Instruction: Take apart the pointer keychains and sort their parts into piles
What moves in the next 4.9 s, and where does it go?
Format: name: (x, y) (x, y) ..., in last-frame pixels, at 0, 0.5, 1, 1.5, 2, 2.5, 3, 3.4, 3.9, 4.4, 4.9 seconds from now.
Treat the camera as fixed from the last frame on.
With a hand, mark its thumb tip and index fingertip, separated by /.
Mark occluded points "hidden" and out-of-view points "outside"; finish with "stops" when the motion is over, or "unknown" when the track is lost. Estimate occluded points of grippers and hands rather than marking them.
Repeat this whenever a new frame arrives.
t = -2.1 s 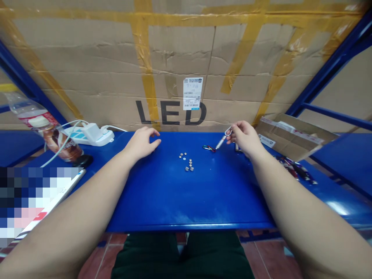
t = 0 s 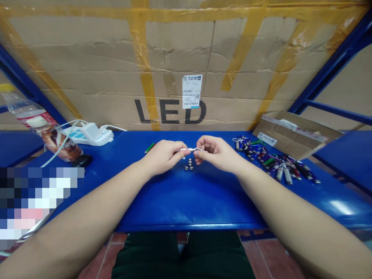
silver pointer barrel: (185, 150) (182, 148) (181, 150) (185, 153) (186, 155) (183, 150) (186, 151) (185, 148) (185, 151) (193, 144) (196, 144)
silver carabiner clip: (198, 150) (196, 149) (199, 150) (197, 150) (195, 151) (210, 161) hidden hidden hidden (212, 164) (212, 164)
left hand: (189, 151)/(186, 155) (190, 147)/(187, 154) (189, 150)/(185, 157) (191, 148)/(181, 162) (192, 148)/(185, 164) (188, 144)/(185, 147) (190, 148)/(187, 148) (189, 149)/(186, 145) (181, 144)/(188, 148) (175, 155)/(182, 149) (178, 153)/(186, 151)
right hand: (192, 152)/(198, 151) (192, 152)/(194, 151) (192, 153)/(194, 152) (194, 154)/(190, 157) (196, 152)/(196, 158) (212, 163)/(208, 165) (189, 158)/(190, 150) (189, 159)/(190, 152) (191, 150)/(188, 147) (198, 144)/(197, 141) (201, 144)/(199, 142)

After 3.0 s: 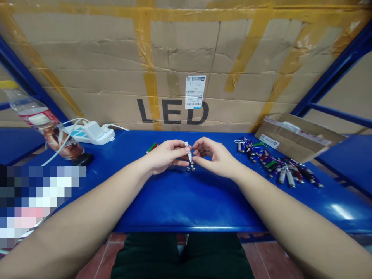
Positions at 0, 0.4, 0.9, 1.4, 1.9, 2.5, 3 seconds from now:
silver pointer barrel: (188, 152) (187, 149) (187, 151) (196, 145) (198, 145) (209, 151) hidden
left hand: (193, 149)/(190, 149) (192, 150)/(188, 145) (183, 144)/(191, 148) (177, 156)/(184, 150) (180, 153)/(188, 152) (171, 156)/(177, 152) (179, 161)/(180, 162)
right hand: (192, 159)/(193, 151) (192, 160)/(192, 153) (194, 151)/(191, 148) (201, 145)/(199, 142) (203, 145)/(201, 142) (212, 149)/(209, 147) (202, 190)/(200, 183)

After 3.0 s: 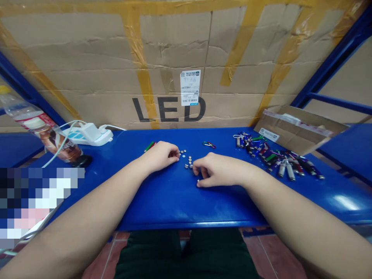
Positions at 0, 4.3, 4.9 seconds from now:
silver carabiner clip: hidden (209, 158) (199, 142)
left hand: (177, 159)/(178, 159) (209, 204)/(219, 200) (201, 149)/(199, 141)
right hand: (200, 186)/(198, 180) (214, 164)/(208, 163) (198, 145)/(197, 141)

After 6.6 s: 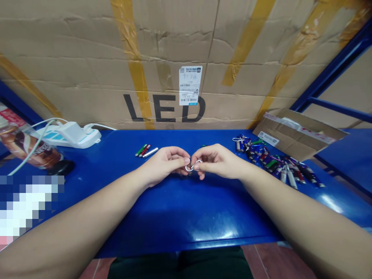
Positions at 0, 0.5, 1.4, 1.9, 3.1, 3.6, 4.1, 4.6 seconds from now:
silver carabiner clip: (193, 165) (220, 142) (215, 147) stops
silver pointer barrel: (238, 145) (238, 145) (238, 145) (238, 145) (238, 145) (238, 145) (243, 141) (249, 136)
silver carabiner clip: (237, 139) (237, 139) (237, 139) (237, 139) (237, 139) (237, 139) (237, 138) (246, 123)
silver end cap: (188, 166) (170, 149) (180, 156) (187, 160) (194, 181) stops
left hand: (196, 161)/(190, 160) (173, 153)/(171, 151) (151, 149)/(154, 147) (191, 166)/(183, 153) (189, 185)/(191, 184) (191, 185)/(190, 176) (187, 178)/(189, 175) (186, 173)/(187, 173)
right hand: (193, 170)/(192, 167) (215, 145)/(219, 142) (222, 140)/(224, 142) (191, 165)/(184, 159) (198, 185)/(199, 183) (240, 140)/(237, 142) (235, 140)/(235, 138) (241, 123)/(242, 124)

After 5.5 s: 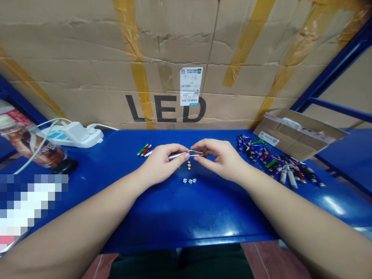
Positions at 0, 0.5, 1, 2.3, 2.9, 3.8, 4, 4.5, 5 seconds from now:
silver pointer barrel: (177, 156) (180, 156) (182, 157) (185, 160) (178, 161) (191, 155) (189, 155) (188, 161) (183, 158)
silver carabiner clip: (196, 153) (197, 153) (196, 152) (212, 144) (213, 152) hidden hidden hidden hidden
left hand: (192, 155)/(190, 156) (195, 156)/(191, 158) (197, 162)/(192, 157) (188, 152)/(182, 143) (187, 148)/(183, 140) (188, 158)/(194, 156) (189, 157)/(196, 157) (192, 157)/(190, 168) (191, 157)/(186, 162)
right hand: (196, 157)/(193, 154) (199, 156)/(190, 153) (198, 154)/(193, 153) (207, 144)/(211, 141) (207, 147)/(210, 145) (194, 157)/(200, 162) (193, 158)/(198, 163) (195, 162)/(195, 168) (193, 159)/(193, 165)

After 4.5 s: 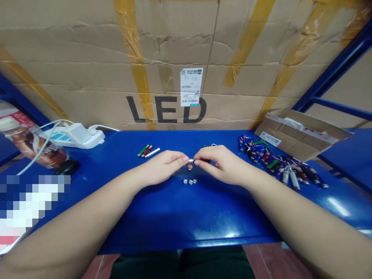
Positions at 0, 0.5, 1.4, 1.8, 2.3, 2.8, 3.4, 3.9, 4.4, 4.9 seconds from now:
silver pointer barrel: (188, 161) (183, 158) (176, 161) (177, 160) (162, 142) (158, 147) (154, 153) stops
blue pointer keychain: hidden hidden hidden hidden hidden hidden hidden (241, 139) (225, 133) (188, 153)
silver end cap: hidden (193, 158) (201, 158) (201, 160) (201, 177) stops
left hand: (192, 158)/(190, 169) (191, 158)/(187, 162) (184, 163)/(183, 163) (179, 163)/(183, 162) (168, 145)/(169, 139) (159, 149)/(160, 145) (163, 152)/(161, 142) (160, 149)/(161, 141) (170, 143)/(170, 137) (194, 150)/(194, 152)
right hand: (195, 163)/(195, 169) (193, 159)/(194, 165) (202, 161)/(208, 164) (203, 163)/(206, 166) (205, 180)/(199, 180) (204, 174)/(200, 171) (253, 136)/(252, 139) (236, 144)/(241, 143) (227, 135)/(223, 126) (189, 164)/(200, 156)

